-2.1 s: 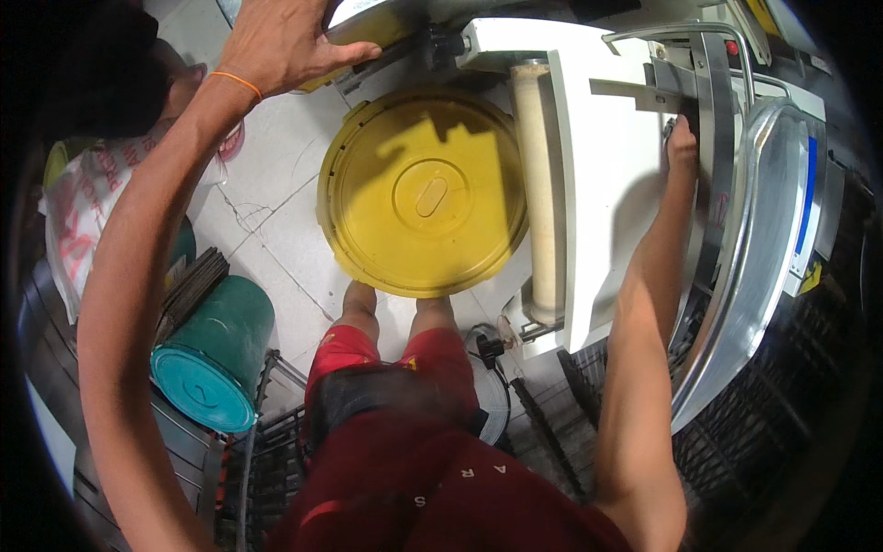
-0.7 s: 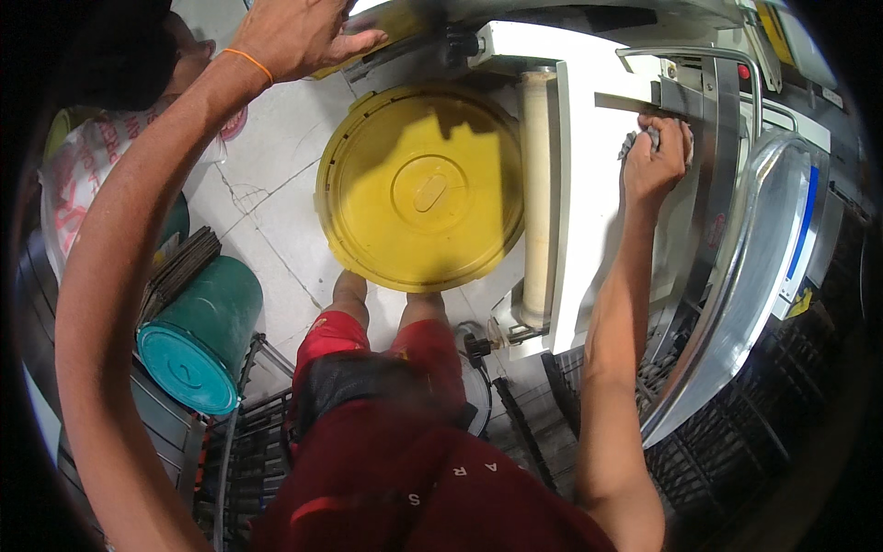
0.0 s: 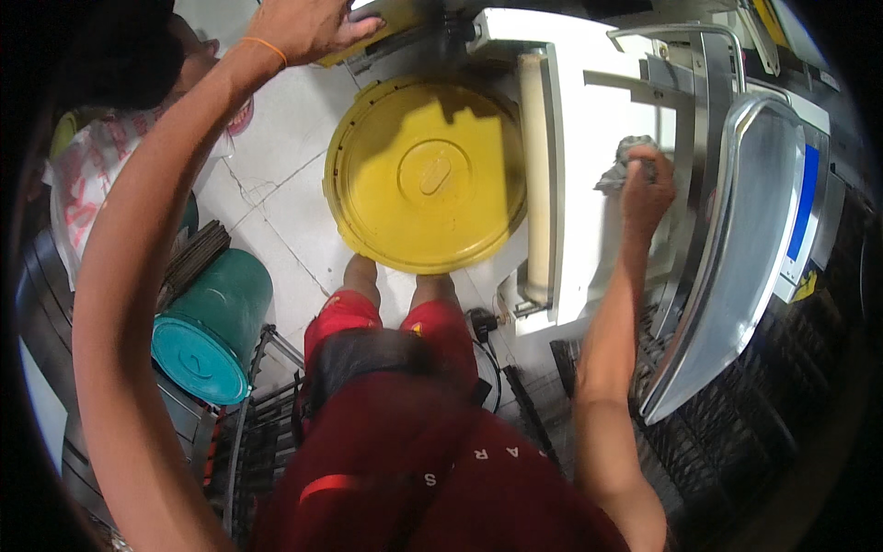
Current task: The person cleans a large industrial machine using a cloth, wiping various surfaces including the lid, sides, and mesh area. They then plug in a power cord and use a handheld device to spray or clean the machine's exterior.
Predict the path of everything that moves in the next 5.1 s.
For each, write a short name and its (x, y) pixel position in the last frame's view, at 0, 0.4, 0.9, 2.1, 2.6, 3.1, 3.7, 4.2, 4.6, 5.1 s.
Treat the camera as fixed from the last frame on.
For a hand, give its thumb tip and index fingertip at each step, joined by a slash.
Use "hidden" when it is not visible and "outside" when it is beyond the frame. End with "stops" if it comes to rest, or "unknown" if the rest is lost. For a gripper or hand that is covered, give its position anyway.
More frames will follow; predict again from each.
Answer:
grey striped cloth: (628, 161) (623, 177) (605, 182) (617, 179) (641, 202) (634, 188) (563, 349) (516, 305) (599, 264) (629, 236)
right hand: (632, 168)/(634, 151) (634, 177)/(649, 151) (601, 184)/(615, 166) (615, 178)/(637, 162) (640, 208)/(662, 194) (637, 190)/(651, 180) (559, 355)/(582, 316) (581, 325)/(568, 303) (622, 242)/(646, 242) (630, 203)/(661, 215)

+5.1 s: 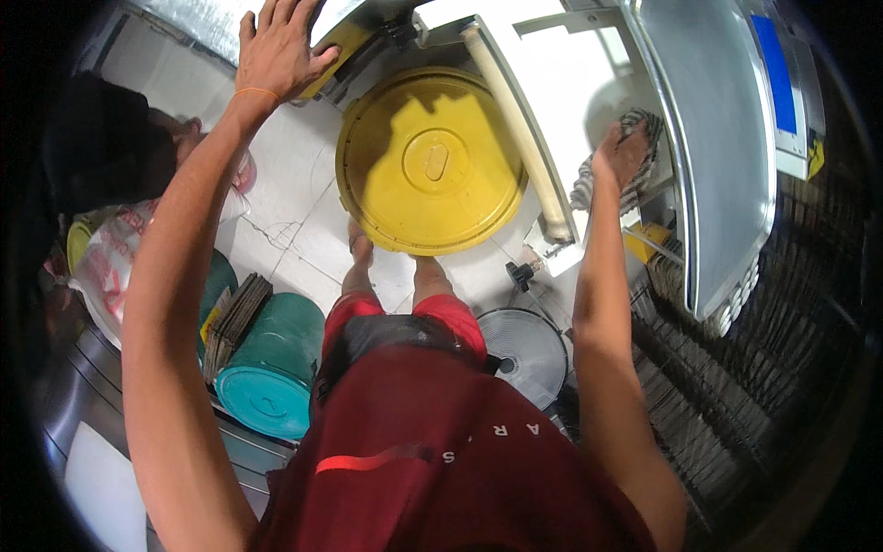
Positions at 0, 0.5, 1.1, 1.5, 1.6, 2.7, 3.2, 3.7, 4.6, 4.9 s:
grey striped cloth: (624, 152) (618, 142) (611, 136) (597, 85) (626, 91) (606, 76) (646, 35) (637, 149) outside (633, 16)
right hand: (612, 122)/(646, 123) (621, 113)/(638, 115) (611, 125)/(645, 120) (591, 90)/(609, 81) (621, 88)/(634, 86) (598, 83)/(622, 64) (635, 21)/(645, 42) (648, 139)/(664, 133) (644, 4)/outside (684, 78)/(689, 75)

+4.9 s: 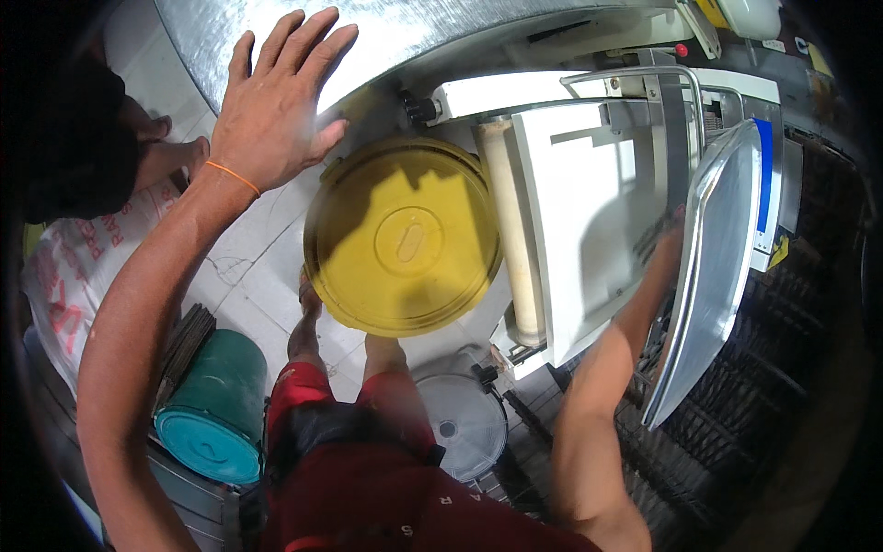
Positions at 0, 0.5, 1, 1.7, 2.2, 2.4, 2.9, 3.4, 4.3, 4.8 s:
grey striped cloth: (651, 128) (626, 180) (568, 210) (578, 287) (448, 346) (399, 419) (407, 459) (377, 450) (395, 438) (399, 436)
left hand: (329, 111)/(356, 30) (332, 112)/(338, 26) (337, 104)/(346, 19) (337, 97)/(350, 12) (331, 98)/(344, 13) (331, 100)/(343, 13) (336, 85)/(354, 9) (314, 111)/(343, 24) (249, 373)/(248, 350) (264, 357)/(268, 338)
right hand: (678, 194)/(682, 189) (626, 190)/(634, 178) (571, 227)/(564, 219) (607, 266)/(604, 267) (439, 347)/(453, 321) (399, 414)/(407, 397) (407, 441)/(413, 441) (379, 445)/(380, 446) (400, 433)/(401, 433) (397, 430)/(398, 428)

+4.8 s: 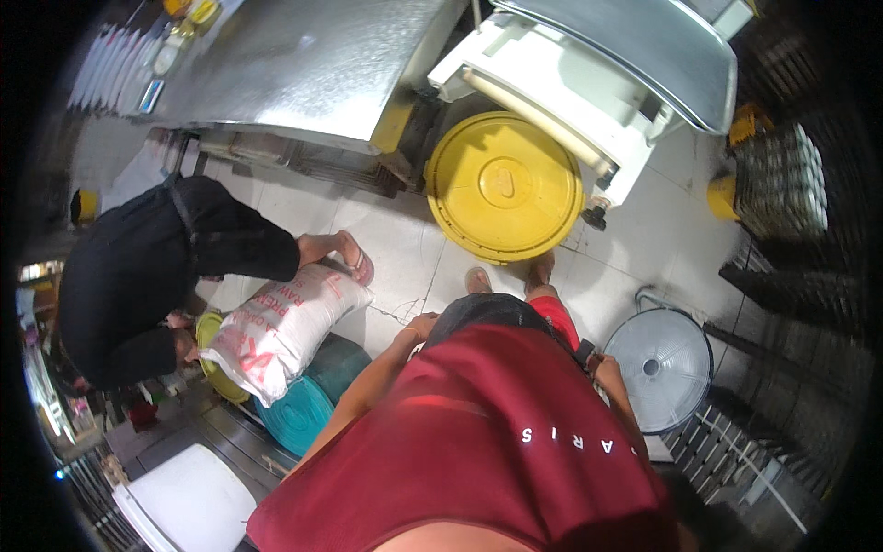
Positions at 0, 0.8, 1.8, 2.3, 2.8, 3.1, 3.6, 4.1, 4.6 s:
grey striped cloth: (593, 366) hidden (608, 367) (645, 357) (681, 295) (709, 291) (747, 199) (725, 105) (693, 53)
left hand: (445, 332)/(446, 322) (460, 333)/(467, 334) (522, 298)/(519, 283) (644, 296)/(632, 279) (695, 246)/(689, 240) (711, 204)/(698, 196) (733, 130)/(723, 127) (667, 12)/(660, 11) outside
right hand: (587, 356)/(591, 361) (599, 347)/(600, 349) (605, 366)/(605, 373) (639, 357)/(646, 349) (683, 294)/(682, 296) (709, 277)/(705, 283) (743, 183)/(742, 195) (725, 102)/(719, 92) (690, 51)/(682, 34)

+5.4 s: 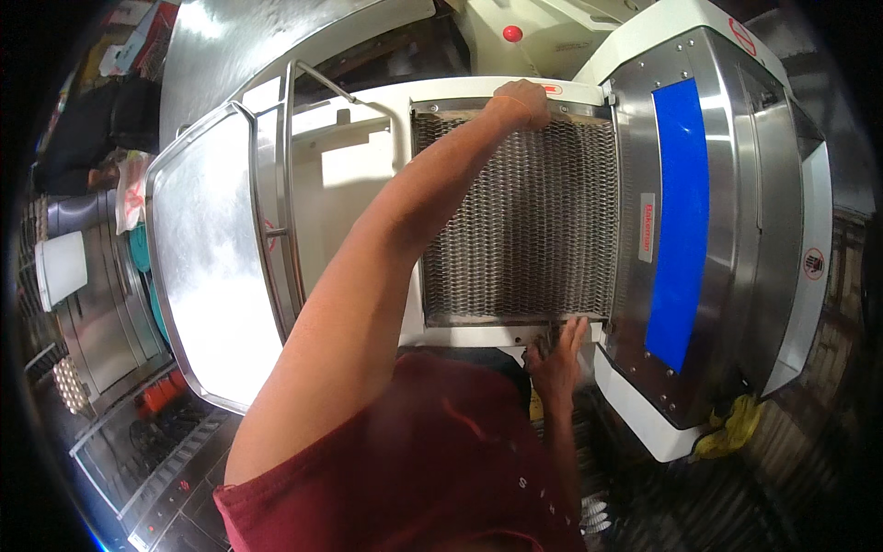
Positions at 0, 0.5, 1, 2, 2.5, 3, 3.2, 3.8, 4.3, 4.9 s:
grey striped cloth: (546, 341) (549, 346) (548, 351) (542, 359) (551, 347) (564, 184) (446, 91) (489, 95) (546, 88) (548, 222)
left hand: (541, 115)/(533, 107) (582, 154)/(571, 126) (595, 181)/(584, 135) (598, 177)/(583, 130) (608, 172)/(577, 117) (489, 221)/(462, 184) (438, 253)/(406, 216) (444, 264)/(403, 227) (442, 260)/(405, 224) (432, 249)/(398, 218)
right hand: (534, 347)/(577, 318) (535, 351)/(579, 321) (531, 355)/(578, 326) (527, 359)/(575, 328) (542, 352)/(574, 319) (558, 169)/(569, 153) (435, 123)/(443, 100) (471, 105)/(482, 107) (534, 94)/(549, 87) (573, 198)/(553, 193)

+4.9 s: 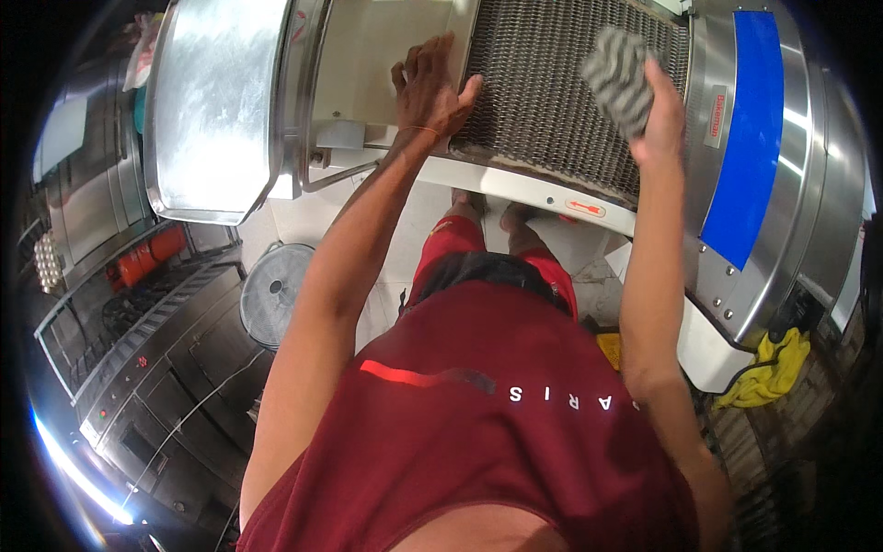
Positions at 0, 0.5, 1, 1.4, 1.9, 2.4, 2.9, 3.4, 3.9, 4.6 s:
grey striped cloth: (620, 79) (557, 175) (486, 148) (605, 179) (633, 193) (481, 159) (486, 155) (598, 179) (473, 145) (476, 153)
left hand: (477, 83)/(450, 38) (488, 113)/(467, 67) (442, 220)/(432, 182) (455, 197)/(446, 145) (439, 218)/(437, 178) (395, 276)/(408, 268) (400, 277)/(421, 271) (393, 270)/(415, 266) (414, 255)/(409, 249) (406, 263)/(408, 257)
right hand: (654, 59)/(629, 57) (549, 203)/(545, 178) (485, 175)/(485, 149) (580, 191)/(595, 177) (617, 208)/(632, 198) (484, 177)/(477, 155) (483, 171)/(485, 144) (591, 191)/(599, 164) (474, 161)/(471, 137) (475, 169)/(479, 144)

